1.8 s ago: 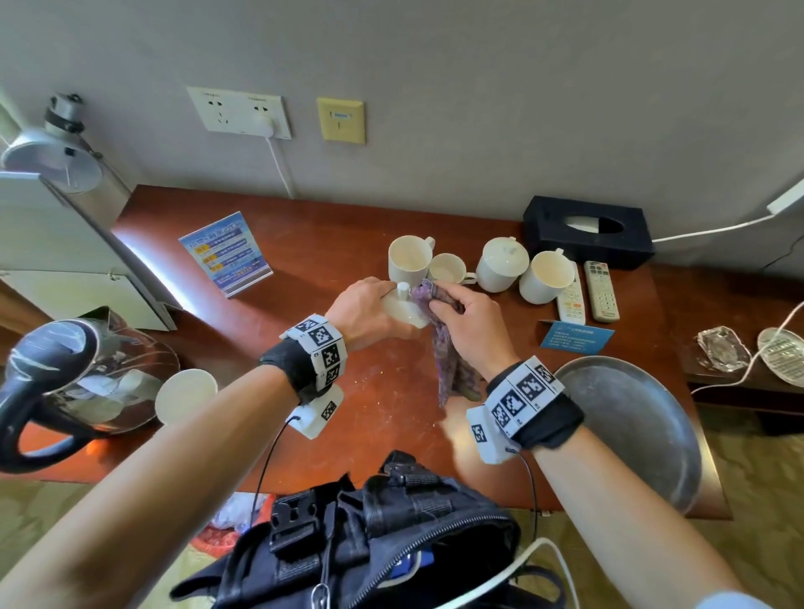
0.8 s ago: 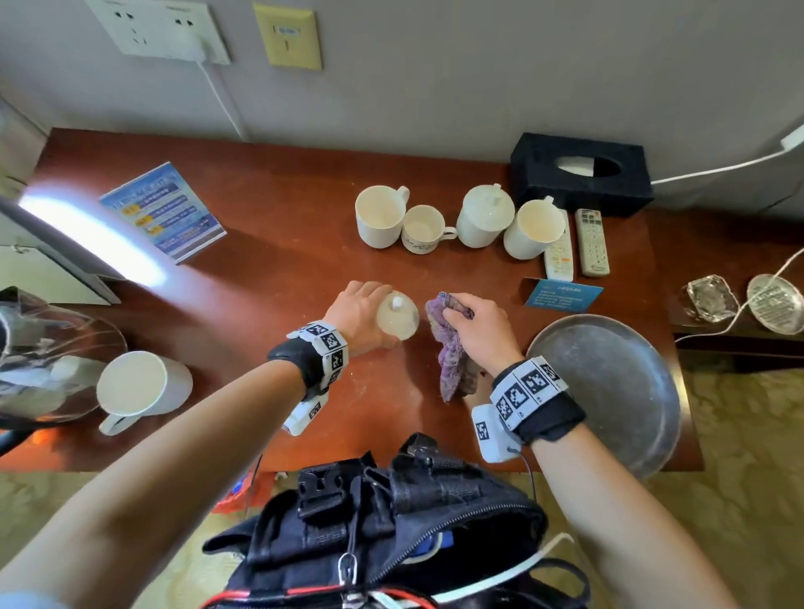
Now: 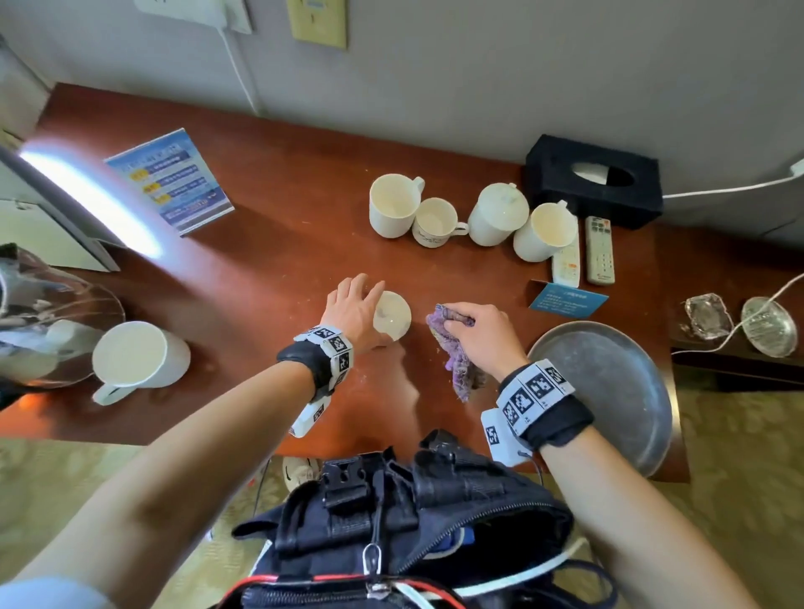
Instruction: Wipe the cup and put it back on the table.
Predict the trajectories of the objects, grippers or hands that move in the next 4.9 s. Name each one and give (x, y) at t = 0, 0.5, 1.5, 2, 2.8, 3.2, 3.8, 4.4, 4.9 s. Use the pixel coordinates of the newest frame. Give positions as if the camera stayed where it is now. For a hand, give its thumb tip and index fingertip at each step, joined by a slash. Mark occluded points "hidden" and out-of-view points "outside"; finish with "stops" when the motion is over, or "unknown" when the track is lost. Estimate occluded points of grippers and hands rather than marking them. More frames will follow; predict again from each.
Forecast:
white ceramic mug: (141, 357) (141, 357) (171, 345) (272, 338) (403, 366) (409, 373) (395, 369) stops
purple cleaning cloth: (455, 349) (340, 318) (275, 346) (346, 351) (474, 390) (474, 387) (431, 361) (431, 364) (424, 369)
left hand: (390, 339)/(378, 278) (299, 305)/(256, 247) (192, 368)/(147, 320) (287, 358)/(269, 300) (414, 385)/(403, 322) (411, 388)/(396, 335) (409, 391)/(383, 337) (408, 386)/(383, 331) (413, 390)/(391, 338)
right hand: (448, 320)/(440, 304) (326, 287)/(319, 271) (268, 314)/(250, 311) (347, 318)/(344, 301) (487, 357)/(484, 340) (481, 357)/(476, 341) (422, 351)/(418, 343) (425, 349)/(422, 332) (417, 366)/(419, 340)

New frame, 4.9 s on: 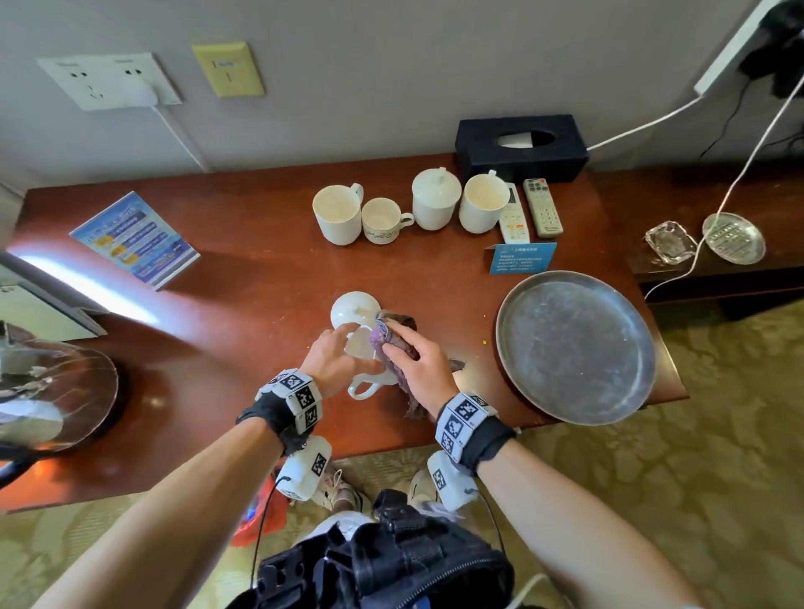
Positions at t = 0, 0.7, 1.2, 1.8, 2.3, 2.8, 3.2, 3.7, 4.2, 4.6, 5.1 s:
purple cleaning cloth: (394, 345) (394, 350) (386, 348) (392, 357) (394, 354) (391, 351) (374, 342) (402, 360) (380, 339) (393, 353) (414, 364)
left hand: (387, 366)/(363, 330) (381, 375)/(355, 340) (377, 373)/(350, 336) (375, 375)/(352, 334) (376, 376)/(354, 322) (377, 379)/(348, 338) (376, 375)/(350, 344) (382, 366)/(354, 327) (374, 363)/(354, 325) (374, 361)/(353, 324) (378, 357)/(361, 328)
right hand: (386, 344)/(383, 321) (385, 329)/(377, 323) (378, 327)/(373, 315) (382, 324)/(376, 315) (382, 320)/(376, 308) (381, 319)/(372, 317) (375, 346)/(365, 324) (397, 315)/(389, 324) (377, 341)/(371, 316) (381, 336)/(376, 315) (403, 330)/(396, 316)

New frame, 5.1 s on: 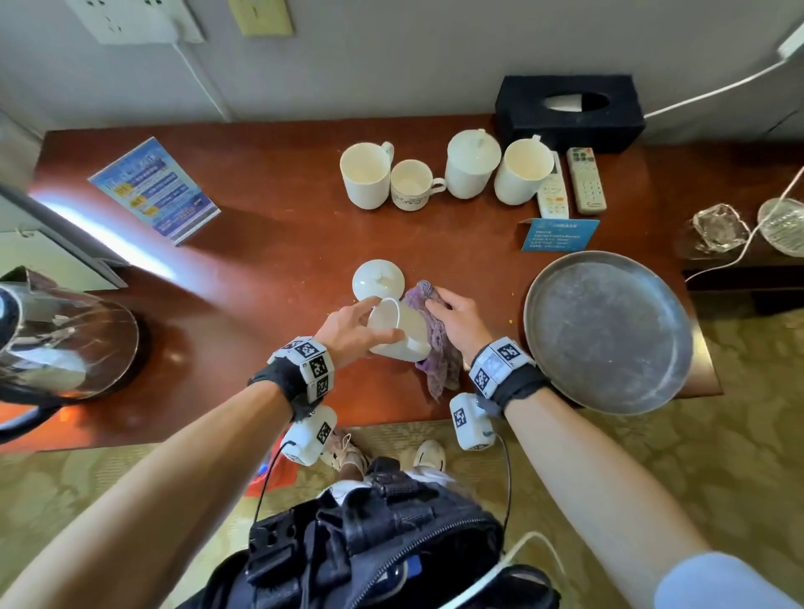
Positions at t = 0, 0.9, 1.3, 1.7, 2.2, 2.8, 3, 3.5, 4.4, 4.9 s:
white ceramic mug: (400, 330) (404, 315) (401, 314) (401, 322) (403, 319) (402, 302) (400, 304) (406, 317) (400, 317) (398, 314)
purple cleaning cloth: (437, 339) (441, 314) (429, 307) (425, 314) (431, 320) (427, 303) (427, 308) (434, 324) (423, 314) (418, 300)
left hand: (402, 330)/(384, 298) (416, 314)/(382, 317) (412, 333)/(382, 287) (421, 331)/(401, 309) (420, 315)/(397, 309) (420, 314)/(392, 276) (415, 314)/(387, 279) (421, 321)/(391, 292) (424, 342)/(392, 293) (422, 338)/(393, 303)
right hand: (429, 303)/(422, 288) (444, 287)/(444, 265) (420, 289)/(420, 266) (424, 311)/(418, 287) (431, 300)/(431, 280) (432, 296)/(430, 272) (435, 287)/(433, 267) (438, 298)/(436, 278) (432, 304)/(429, 282) (430, 297)/(423, 281)

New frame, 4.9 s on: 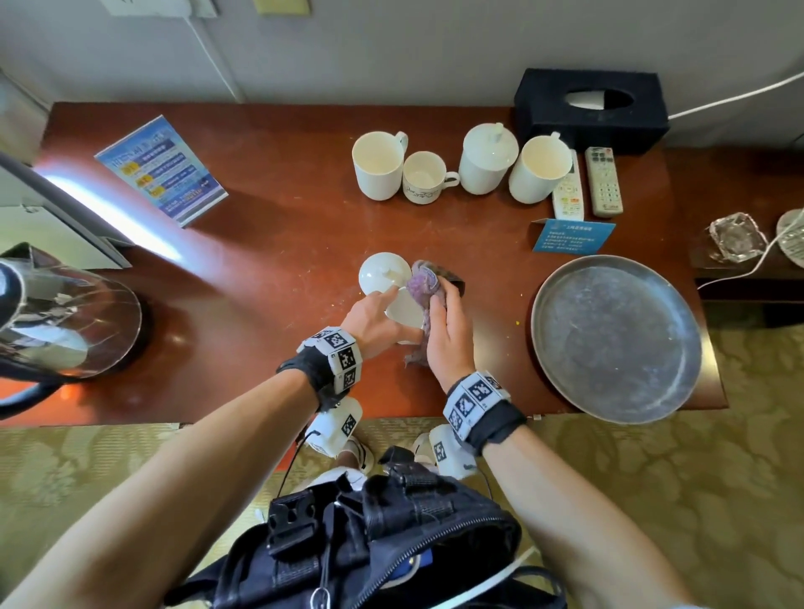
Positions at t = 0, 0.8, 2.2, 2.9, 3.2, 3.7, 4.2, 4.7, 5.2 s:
white ceramic cup lid: (383, 272) (383, 272) (383, 272) (393, 278) (394, 277) (364, 229) (311, 272) (316, 270) (323, 264)
white ceramic mug: (404, 311) (400, 274) hidden (314, 277) (314, 277) (314, 277) (314, 277) (314, 277) (324, 279)
purple cleaning cloth: (425, 298) (454, 268) (434, 312) (456, 314) (454, 312) (427, 292) (392, 306) (398, 314) (409, 313)
left hand: (427, 336)/(399, 298) (405, 295)/(377, 233) (377, 285)/(344, 219) (380, 277)/(382, 263) (380, 267)/(378, 253) (355, 220)/(346, 204) (304, 267)/(296, 251) (311, 263)/(301, 248) (337, 295)/(307, 249)
right hand: (437, 295)/(431, 278) (486, 238)/(474, 227) (450, 265)/(442, 275) (477, 270)/(468, 284) (475, 269)/(464, 282) (439, 244)/(430, 251) (402, 257)/(395, 275) (410, 265)/(408, 288) (419, 267)/(422, 292)

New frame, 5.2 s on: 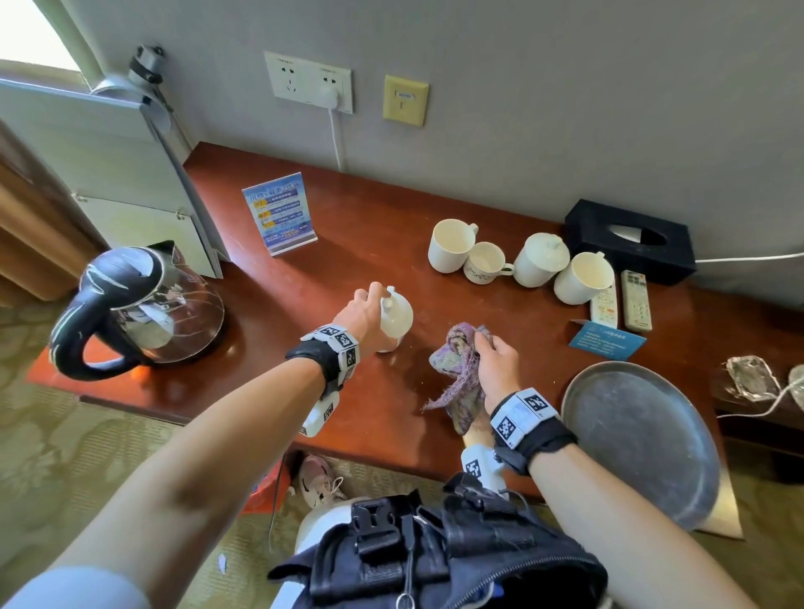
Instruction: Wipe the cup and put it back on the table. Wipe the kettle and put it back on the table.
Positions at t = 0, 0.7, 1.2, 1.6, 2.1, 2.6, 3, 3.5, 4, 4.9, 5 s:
white ceramic cup lid: (393, 314) (408, 260) (413, 225) (413, 226) (407, 223) stops
white ceramic mug: (391, 326) (407, 271) (411, 235) (411, 236) stops
purple cleaning cloth: (459, 373) (468, 336) (456, 309) (447, 310) (402, 286) (369, 269) (379, 269) (430, 297) (483, 349) (425, 309) (424, 307)
acrylic sign stand with blue leaflet: (280, 215) (280, 215) (280, 215) (280, 215) (280, 215) (286, 214) (294, 229) (374, 275) (426, 331) (412, 335) (412, 334)
left hand: (398, 343)/(381, 298) (414, 285)/(397, 247) (418, 250)/(403, 215) (417, 253)/(404, 210) (361, 222)/(349, 181) (282, 207)/(268, 178) (272, 206)/(275, 208) (359, 242)/(362, 249) (402, 315)/(410, 310) (404, 328)/(423, 329) (406, 329)/(426, 329)
right hand: (476, 335)/(473, 357) (489, 303)/(483, 321) (474, 277)/(464, 283) (448, 296)/(460, 293) (402, 269)/(401, 256) (372, 246)/(372, 238) (384, 245)/(384, 237) (444, 269)/(444, 264) (500, 315)/(503, 313) (433, 310)/(430, 292) (435, 308)/(433, 291)

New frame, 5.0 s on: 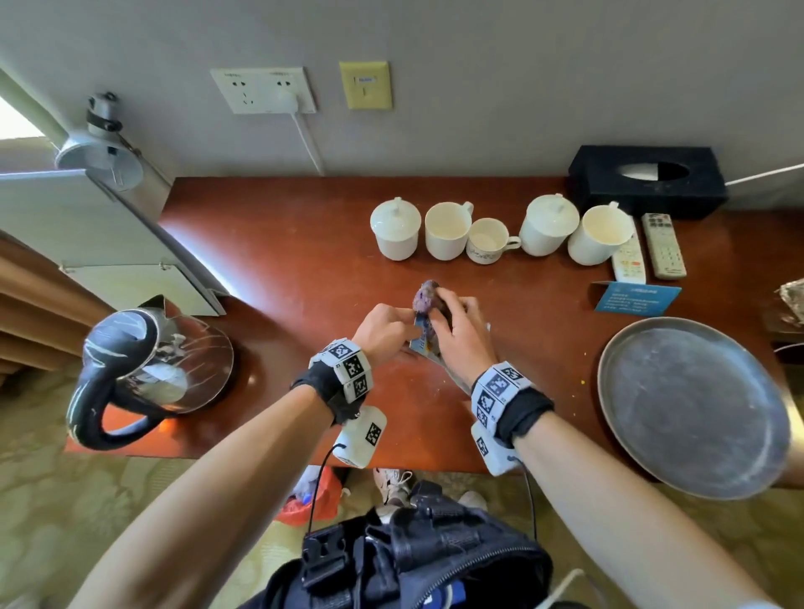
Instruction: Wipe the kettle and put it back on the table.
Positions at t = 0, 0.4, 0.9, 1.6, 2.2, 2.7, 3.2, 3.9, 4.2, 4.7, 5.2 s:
purple cleaning cloth: (427, 309) (452, 344) (451, 351) (435, 330) (448, 341) (447, 358) (443, 373) (437, 377) (474, 348) (465, 365) (460, 366)
acrylic sign stand with blue leaflet: (423, 335) (430, 325) (429, 326) (429, 325) (429, 327) (425, 329) (424, 332) (427, 325) (433, 316) (425, 339) (412, 351)
left hand: (413, 336)/(434, 331) (411, 333)/(429, 323) (409, 332)/(428, 320) (404, 333)/(419, 321) (408, 332)/(420, 320) (399, 336)/(406, 324) (386, 340)/(398, 330) (391, 327)/(406, 317) (399, 294)/(423, 292) (432, 314)/(388, 272) (385, 337)/(396, 327)
right hand: (439, 307)/(434, 289) (448, 318)/(446, 315) (451, 300)/(443, 323) (419, 323)/(423, 321) (439, 327)/(451, 301) (443, 338)/(456, 310) (444, 366)/(444, 334) (441, 360)/(444, 335) (481, 314)/(488, 289) (459, 341)/(458, 314) (453, 339)/(452, 314)

